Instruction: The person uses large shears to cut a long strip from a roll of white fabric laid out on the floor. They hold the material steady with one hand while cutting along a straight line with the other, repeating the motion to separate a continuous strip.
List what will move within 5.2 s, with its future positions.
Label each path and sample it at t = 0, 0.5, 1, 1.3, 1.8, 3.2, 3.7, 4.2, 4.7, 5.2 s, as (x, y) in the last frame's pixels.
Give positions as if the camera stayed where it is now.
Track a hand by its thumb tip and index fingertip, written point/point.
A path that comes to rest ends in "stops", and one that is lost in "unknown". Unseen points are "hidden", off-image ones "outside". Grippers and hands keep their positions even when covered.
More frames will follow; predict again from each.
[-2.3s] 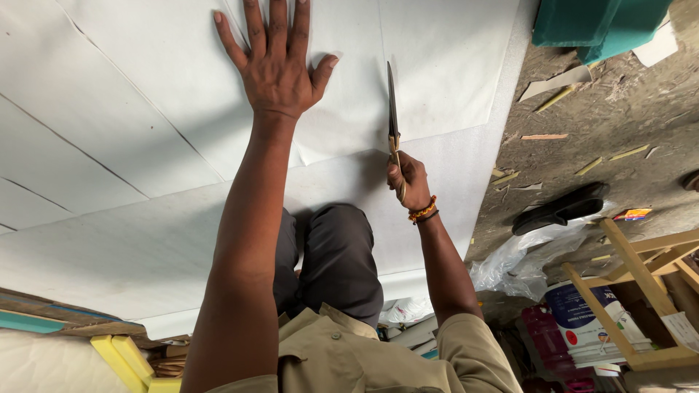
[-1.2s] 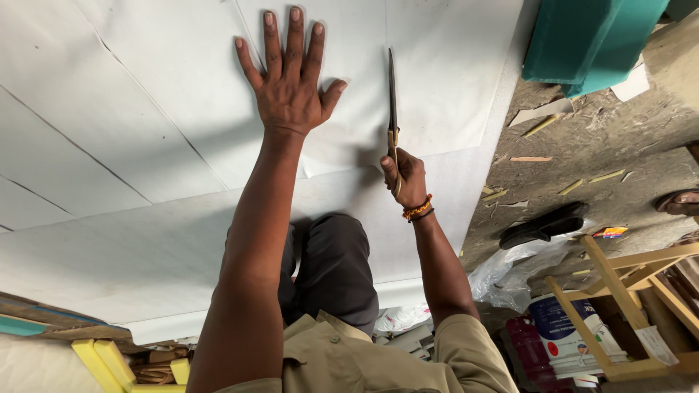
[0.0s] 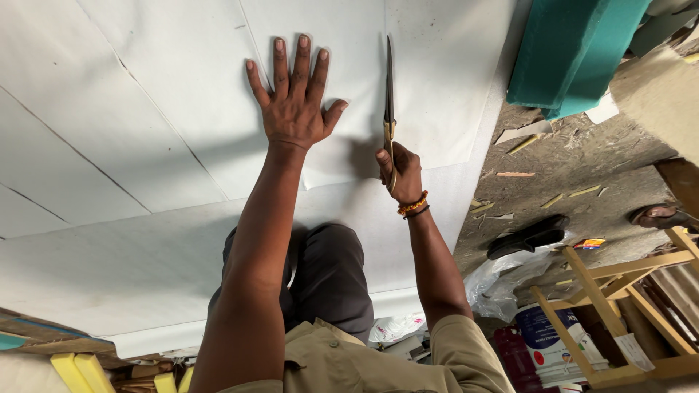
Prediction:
large brass-handled shears: (389, 120) (390, 101) (390, 99) (390, 87) (391, 74) (391, 0) outside outside outside outside
left hand: (341, 102)/(322, 59) (350, 95)/(327, 43) (351, 92)/(327, 44) (351, 93)/(329, 40) (352, 94)/(330, 40) (353, 91)/(330, 37) stops
right hand: (377, 149)/(382, 163) (382, 139)/(383, 150) (377, 131)/(380, 145) (382, 128)/(381, 137) (378, 108)/(384, 128) (385, 33)/(383, 69) (383, 32)/(379, 62) outside/(381, 42) outside outside

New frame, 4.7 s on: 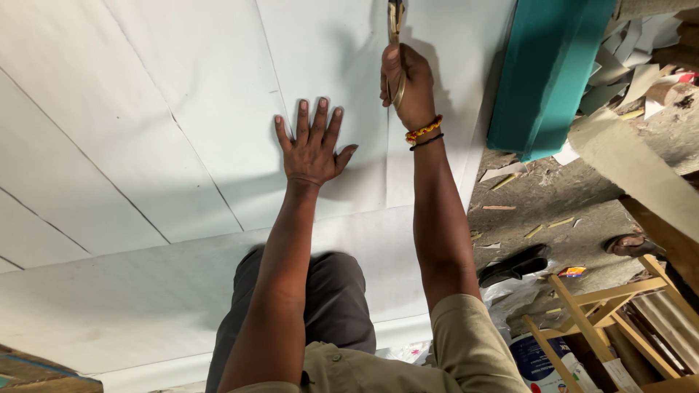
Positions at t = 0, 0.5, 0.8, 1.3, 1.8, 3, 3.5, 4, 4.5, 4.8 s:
large brass-handled shears: (394, 11) (395, 3) outside outside outside outside outside (404, 124) (403, 215) (398, 242)
right hand: (388, 35)/(383, 69) (382, 30)/(383, 65) outside/(381, 26) outside/(384, 27) outside/(381, 12) outside outside unknown

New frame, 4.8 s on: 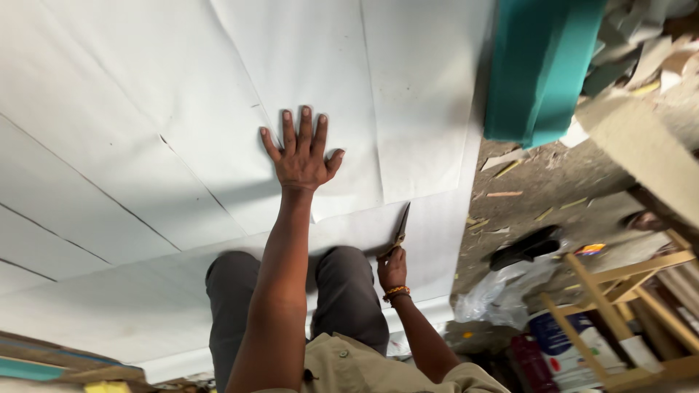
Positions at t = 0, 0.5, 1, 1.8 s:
large brass-handled shears: (401, 235) (400, 233) (400, 237) (357, 301)
left hand: (342, 146)/(325, 107) (346, 145)/(329, 109) (226, 252)/(210, 226) (170, 309)/(155, 288)
right hand: (378, 245)/(390, 241) (383, 244)/(394, 239) (379, 248)/(396, 245) (334, 299)/(332, 294)

